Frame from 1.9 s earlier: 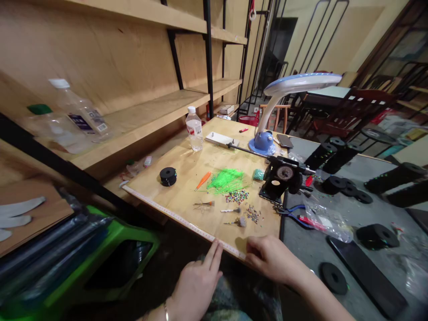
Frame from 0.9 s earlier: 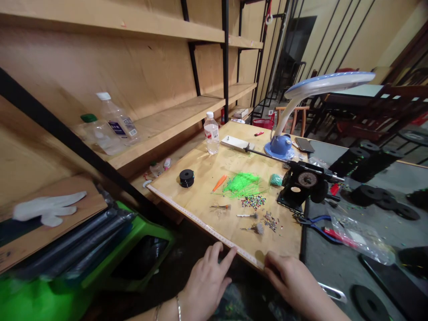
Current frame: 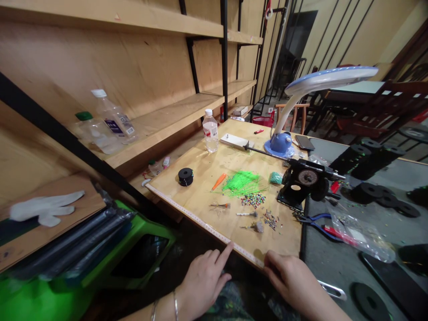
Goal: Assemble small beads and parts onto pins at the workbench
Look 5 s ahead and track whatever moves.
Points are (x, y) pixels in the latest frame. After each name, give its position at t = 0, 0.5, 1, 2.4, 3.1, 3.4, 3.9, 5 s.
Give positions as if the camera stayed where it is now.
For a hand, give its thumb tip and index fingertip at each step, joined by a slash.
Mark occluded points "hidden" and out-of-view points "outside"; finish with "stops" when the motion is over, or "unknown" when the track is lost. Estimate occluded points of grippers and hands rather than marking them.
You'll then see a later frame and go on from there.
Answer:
left hand: (182, 270)/(191, 242) (180, 270)/(190, 243) (177, 268)/(188, 243) (178, 266)/(189, 243) (179, 267)/(189, 242) (181, 263)/(189, 245) (239, 268)/(233, 278) (241, 246)/(230, 252)
right hand: (226, 264)/(226, 272) (227, 267)/(225, 273) (239, 271)/(233, 275) (240, 274)/(235, 278) (239, 272)/(235, 278) (239, 270)/(235, 277) (244, 276)/(243, 281) (253, 274)/(260, 280)

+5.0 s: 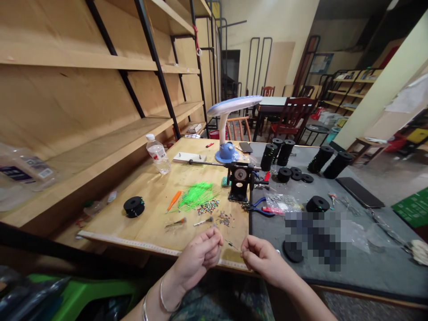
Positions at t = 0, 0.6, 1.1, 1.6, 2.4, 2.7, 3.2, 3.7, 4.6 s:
thin fishing line with small beads: (231, 245) (234, 246) (235, 245) (233, 236) (238, 242) stops
left hand: (180, 233)/(176, 242) (190, 231)/(186, 244) (188, 228)/(185, 239) (183, 222)/(181, 234) (192, 230)/(187, 241) (191, 230)/(188, 240) (189, 228)/(186, 240) (192, 230)/(187, 240) (189, 228)/(184, 239)
right hand: (198, 252)/(204, 254) (202, 256)/(197, 253) (194, 247)/(195, 253) (200, 246)/(202, 255) (199, 246)/(194, 245) (196, 245)/(197, 251) (196, 246)/(199, 253) (197, 248)/(193, 248) (195, 245)/(195, 250)

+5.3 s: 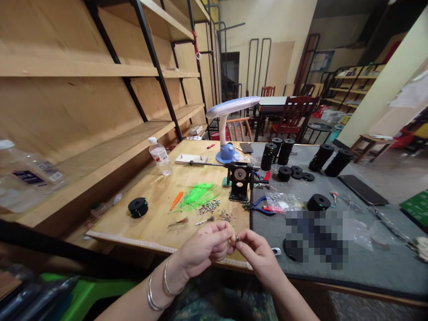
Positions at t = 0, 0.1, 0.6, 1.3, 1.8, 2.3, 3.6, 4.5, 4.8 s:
left hand: (190, 227)/(186, 239) (190, 226)/(185, 238) (189, 226)/(184, 236) (188, 226)/(184, 236) (191, 229)/(187, 240) (190, 228)/(186, 239) (185, 223)/(182, 232) (185, 222)/(181, 230) (183, 225)/(179, 235)
right hand: (193, 241)/(194, 247) (193, 241)/(192, 246) (194, 236)/(195, 243) (194, 241)/(196, 247) (195, 242)/(193, 236) (195, 239)/(194, 244) (202, 233)/(193, 246) (198, 243)/(201, 249) (202, 244)/(205, 249)

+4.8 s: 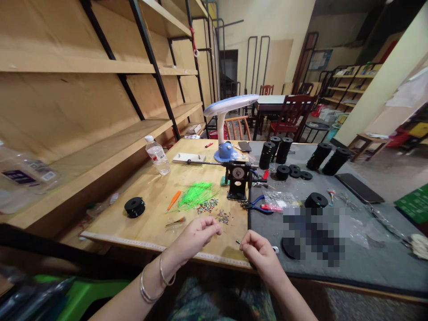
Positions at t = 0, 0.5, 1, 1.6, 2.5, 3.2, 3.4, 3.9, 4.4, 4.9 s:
thin fishing line with small beads: (237, 242) (238, 247) (237, 246) (233, 242) (224, 246) (226, 247) (225, 247) (225, 246) (225, 243) (224, 242)
left hand: (181, 224)/(177, 234) (195, 251)/(196, 253) (193, 255)/(192, 259) (187, 241)/(187, 241) (181, 244)/(176, 251) (185, 240)/(180, 244) (185, 242)/(179, 245) (184, 241)/(179, 244) (183, 237)/(178, 240) (184, 237)/(177, 238)
right hand: (200, 243)/(203, 248) (200, 248)/(204, 256) (199, 252)/(202, 260) (200, 247)/(202, 254) (195, 246)/(189, 245) (185, 243)/(187, 250) (185, 246)/(189, 250) (186, 245)/(190, 251) stops

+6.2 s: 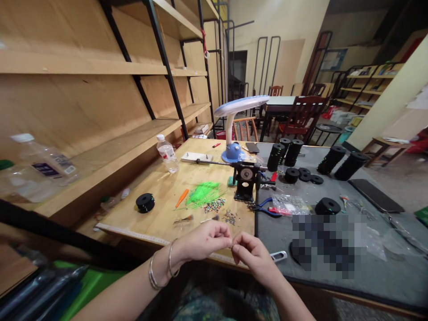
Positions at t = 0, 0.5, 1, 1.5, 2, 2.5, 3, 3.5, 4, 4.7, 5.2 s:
black foam spool disc: (300, 251) (300, 251) (300, 251) (300, 251) (300, 251) (300, 251) (300, 251) (300, 251) (306, 253) (273, 258) (220, 233)
silver thread snips: (278, 257) (278, 257) (278, 257) (278, 257) (286, 268) (274, 268) (272, 259) (283, 242) (264, 230) stops
left hand: (196, 241)/(185, 244) (193, 242)/(185, 244) (185, 241)/(180, 245) (165, 234)/(165, 241) (240, 274)/(234, 253) (216, 274)/(213, 252) (205, 261)/(203, 268) (203, 264)/(201, 270) (204, 279)/(205, 271) (213, 271)/(216, 236) (193, 241)/(190, 215)
right hand: (190, 243)/(194, 251) (192, 247)/(196, 254) (187, 241)/(186, 249) (261, 249)/(266, 239) (267, 252)/(274, 245) (240, 260)/(234, 259) (245, 258)/(239, 256) (259, 249)/(252, 247) (255, 237)/(255, 229) (234, 248)/(225, 242) (202, 241)/(197, 250)

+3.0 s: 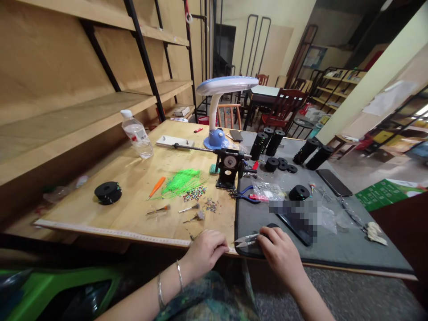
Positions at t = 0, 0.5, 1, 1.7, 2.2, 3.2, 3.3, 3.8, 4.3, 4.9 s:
black foam spool disc: (270, 232) (270, 232) (276, 233) (255, 241) (212, 222) (207, 218) (209, 227) (212, 235) (213, 228) (213, 227)
silver thread snips: (248, 240) (260, 226) (245, 216) stops
left hand: (185, 245)/(182, 251) (183, 248)/(181, 253) (184, 262)/(185, 255) (193, 255)/(198, 223) (175, 229)/(173, 203) (174, 227)/(173, 207) (175, 240)/(177, 216) (172, 249)/(179, 219) (176, 231)/(178, 224) (172, 229)/(167, 223)
right hand: (221, 239)/(216, 237) (234, 230)/(228, 229) (231, 220)/(232, 213) (214, 232)/(206, 227) (183, 228)/(178, 236) (177, 231)/(178, 242) (182, 224)/(182, 234) (185, 222)/(180, 223) (178, 231)/(179, 226) (178, 232)/(177, 228)

